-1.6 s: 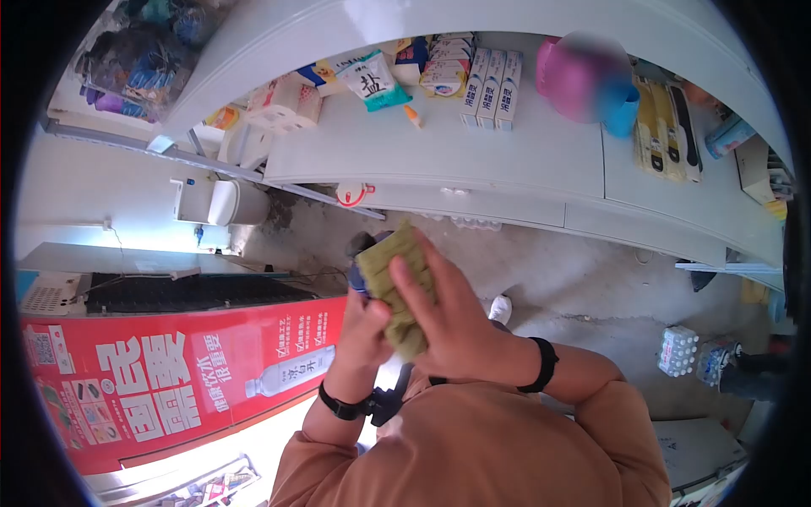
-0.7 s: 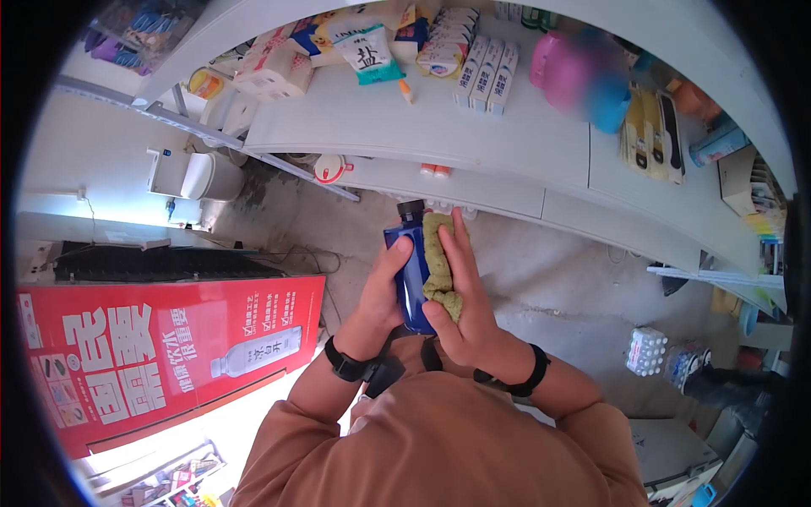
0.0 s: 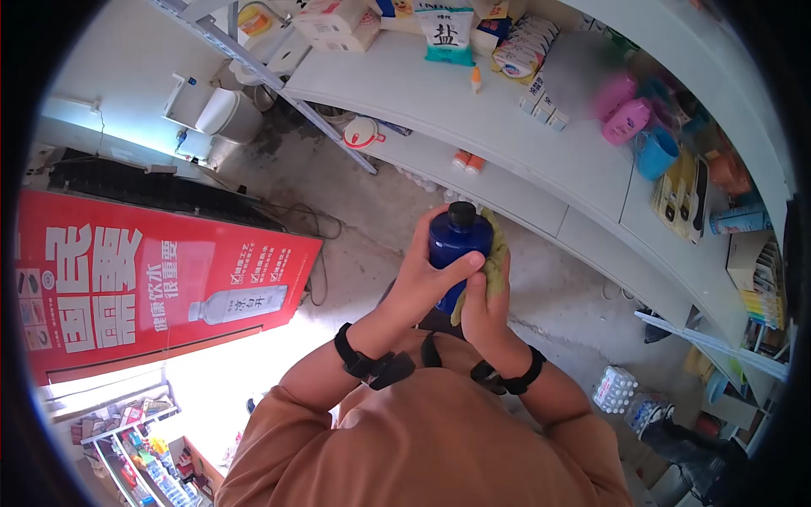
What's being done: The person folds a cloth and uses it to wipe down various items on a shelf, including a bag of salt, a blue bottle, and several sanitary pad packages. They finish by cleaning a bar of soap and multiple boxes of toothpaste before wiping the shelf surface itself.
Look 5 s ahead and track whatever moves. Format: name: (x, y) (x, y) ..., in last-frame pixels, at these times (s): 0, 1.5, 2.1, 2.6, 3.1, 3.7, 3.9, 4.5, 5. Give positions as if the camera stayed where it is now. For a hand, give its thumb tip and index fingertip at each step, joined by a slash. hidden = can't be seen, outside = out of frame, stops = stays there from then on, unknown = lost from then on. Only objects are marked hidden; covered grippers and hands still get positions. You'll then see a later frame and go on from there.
green cloth: (493, 260) (393, 121) (408, 151) (375, 126) (402, 133) (368, 108) (414, 169) (489, 224) (289, 234)
dark blue bottle: (457, 248) (362, 71) (403, 39) stops
pink and white sanitary pad package: (332, 18) (332, 18) (332, 18) (332, 28) (289, 32) (363, 101) (431, 155) (415, 200) (297, 195)
left hand: (480, 256)/(453, 209) (355, 64)/(341, 48) (396, 37)/(390, 16) (330, 15)/(329, 4) (272, 18)/(273, 19) (308, 108)/(371, 95) (382, 155)/(426, 152) (356, 191)/(381, 160) (290, 193)/(323, 175)
right hand: (473, 268)/(487, 226) (377, 120)/(389, 106) (399, 147)/(409, 136) (369, 127)/(376, 109) (389, 135)/(397, 120) (341, 140)/(395, 59) (380, 230)/(390, 132) (458, 241)/(488, 173) (279, 268)/(293, 177)

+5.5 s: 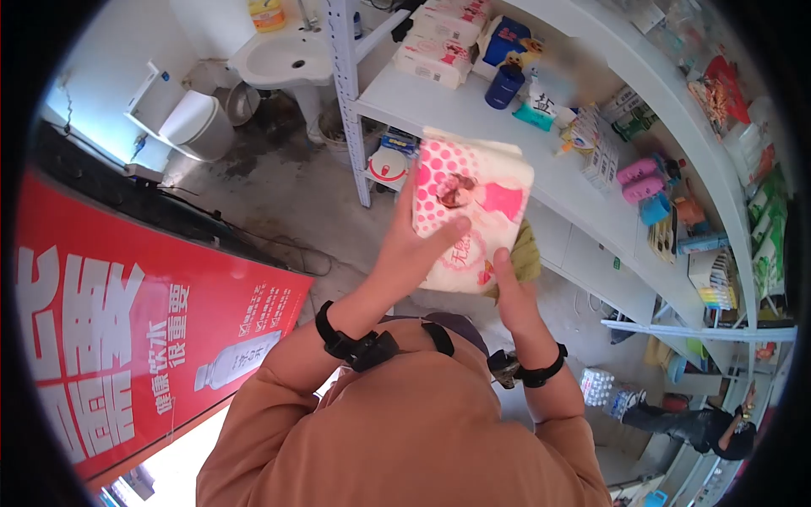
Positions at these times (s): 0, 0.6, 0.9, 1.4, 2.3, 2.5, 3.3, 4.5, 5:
green cloth: (525, 253) (599, 286) (630, 301) (667, 313) (641, 195) (572, 163) (541, 158) (583, 199) (617, 221)
pink and white sanitary pad package: (469, 212) (567, 254) (599, 289) (618, 320) (602, 200) (552, 175) (497, 132) (504, 135) (504, 135)
pink and white sanitary pad package: (432, 60) (432, 60) (432, 60) (432, 60) (432, 60) (432, 60) (432, 60) (448, 76) (590, 195)
left hand: (461, 219)/(429, 171) (539, 253)/(523, 194) (544, 252)/(573, 256) (611, 302)/(612, 299) (603, 218)/(595, 164) (548, 162)/(536, 140) (450, 110)/(454, 119) (440, 68)/(423, 59) (587, 227)/(586, 144)
right hand: (494, 248)/(492, 223) (579, 270)/(578, 241) (617, 302)/(639, 270) (655, 325)/(670, 286) (619, 207)/(633, 171) (563, 190)/(558, 156) (528, 137)/(525, 150) (571, 185)/(581, 182) (597, 227)/(629, 194)

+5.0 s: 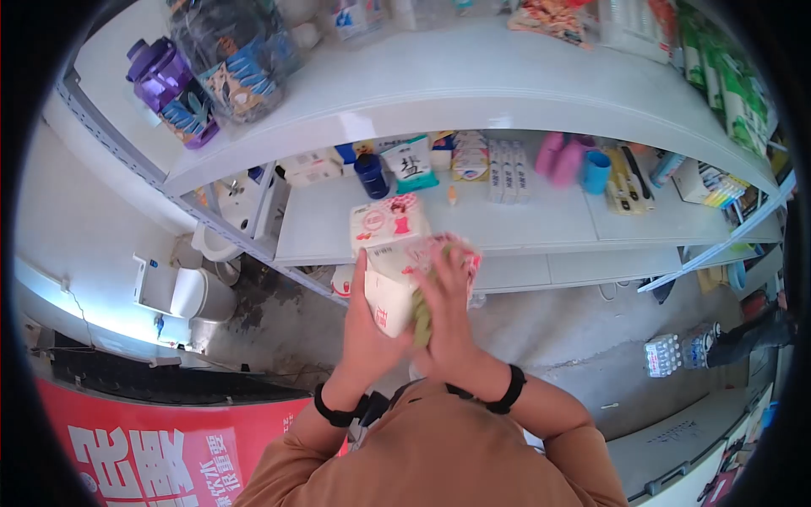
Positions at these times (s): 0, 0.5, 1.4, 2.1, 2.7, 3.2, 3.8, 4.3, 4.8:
green cloth: (424, 304) (539, 344) (426, 413) (343, 431) (406, 358) (457, 296) (558, 422) (543, 249) (372, 285)
pink and white sanitary pad package: (412, 279) (523, 362) (377, 417) (363, 419) (417, 355) (478, 282) (476, 284) (427, 281) (377, 278)
left hand: (415, 316)/(357, 251) (519, 397)/(501, 333) (347, 422)/(343, 394) (314, 420)/(330, 405) (364, 360)/(389, 345) (426, 295)/(457, 282) (413, 280)/(444, 273) unknown
right hand: (405, 322)/(418, 271) (537, 364)/(533, 330) (410, 444)/(412, 415) (343, 457)/(315, 445) (397, 410)/(376, 393) (463, 352)/(449, 319) (550, 462)/(565, 442) (527, 291)/(526, 258) (355, 327)/(352, 271)

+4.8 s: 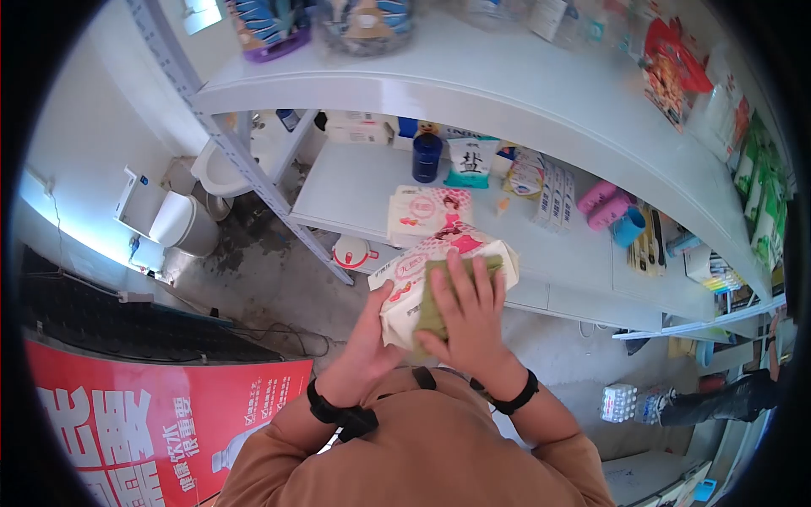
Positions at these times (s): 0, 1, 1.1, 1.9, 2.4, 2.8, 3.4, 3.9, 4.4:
green cloth: (450, 294) (394, 304) (400, 304) (532, 308) (539, 292) (500, 323) (468, 271) (480, 324) (480, 355)
pink and white sanitary pad package: (441, 281) (382, 250) (383, 255) (461, 306) (504, 333) (453, 319) (387, 237) (440, 207) (438, 208)
left hand: (388, 280)/(419, 275) (355, 279)/(363, 237) (359, 274)/(370, 234) (460, 299)/(483, 277) (508, 374)/(524, 311) (481, 350)/(439, 277) (360, 206)/(392, 200) (448, 236)/(473, 192) (351, 115)/(347, 99)
right hand: (415, 333)/(433, 274) (357, 318)/(428, 263) (367, 325)/(426, 263) (520, 317)/(542, 264) (555, 289)/(525, 260) (491, 350)/(489, 315) (463, 287)/(464, 263) (497, 306)/(492, 303) (497, 341)/(490, 338)

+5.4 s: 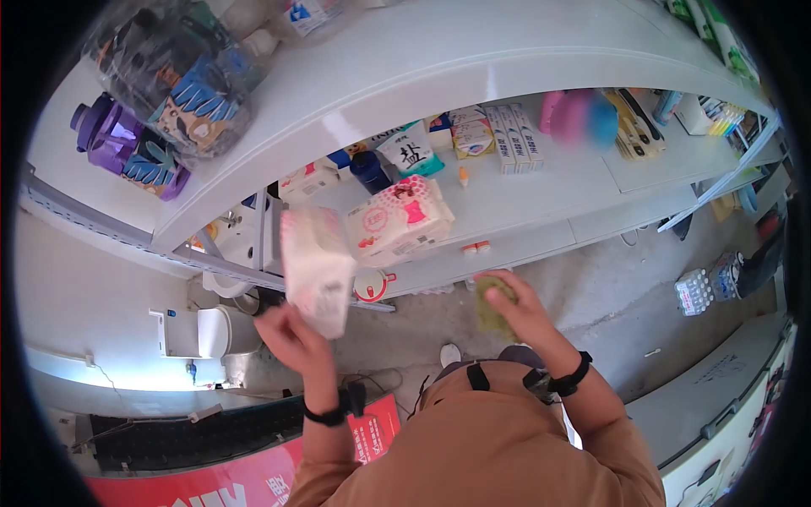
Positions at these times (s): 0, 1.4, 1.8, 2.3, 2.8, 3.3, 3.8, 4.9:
green cloth: (493, 304) (503, 397) (433, 432) (444, 449) (555, 310) (606, 246) (560, 270) (526, 319)
pink and white sanitary pad package: (317, 270) (508, 341) (408, 440) (408, 442) (466, 332) (526, 258) (526, 244) (438, 354)
left hand: (292, 309)/(286, 308) (498, 404)/(440, 370) (419, 473)/(361, 449) (406, 473)/(355, 443) (439, 369)/(398, 331) (490, 280)/(514, 256) (489, 272)/(512, 253) (405, 354)/(420, 318)
right hand: (484, 294)/(479, 274) (491, 434)/(477, 391) (436, 439)/(422, 404) (434, 479)/(440, 428) (528, 380)/(554, 292) (570, 333)/(578, 269) (536, 340)/(538, 289) (524, 395)/(496, 320)

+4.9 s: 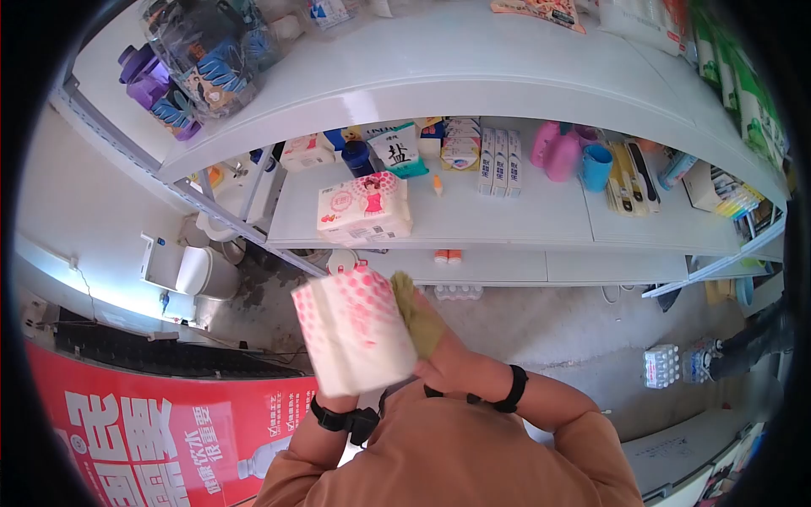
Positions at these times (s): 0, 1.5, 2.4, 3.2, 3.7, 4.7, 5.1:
green cloth: (417, 314) (413, 268) (379, 323) (385, 318) (414, 344) (380, 309) (434, 333)
pink and white sanitary pad package: (370, 231) (370, 231) (370, 231) (370, 231) (370, 231) (288, 169) (288, 171)
pink and white sanitary pad package: (362, 203) (362, 203) (362, 203) (289, 169) (293, 179) stops
pink and white sanitary pad package: (355, 330) (376, 291) (298, 176) (305, 193) stops
left hand: (323, 318)/(348, 293) (304, 319)/(280, 281) (293, 181)/(273, 164) (273, 185)/(269, 158) (341, 218)/(341, 185) (274, 181)/(272, 161) (286, 189)/(279, 168)
right hand: (397, 383)/(388, 305) (392, 281)/(395, 267) (368, 324)/(375, 325) (375, 320)/(381, 312) (402, 345)/(409, 342) (374, 313)/(380, 308) (420, 337)/(435, 327)

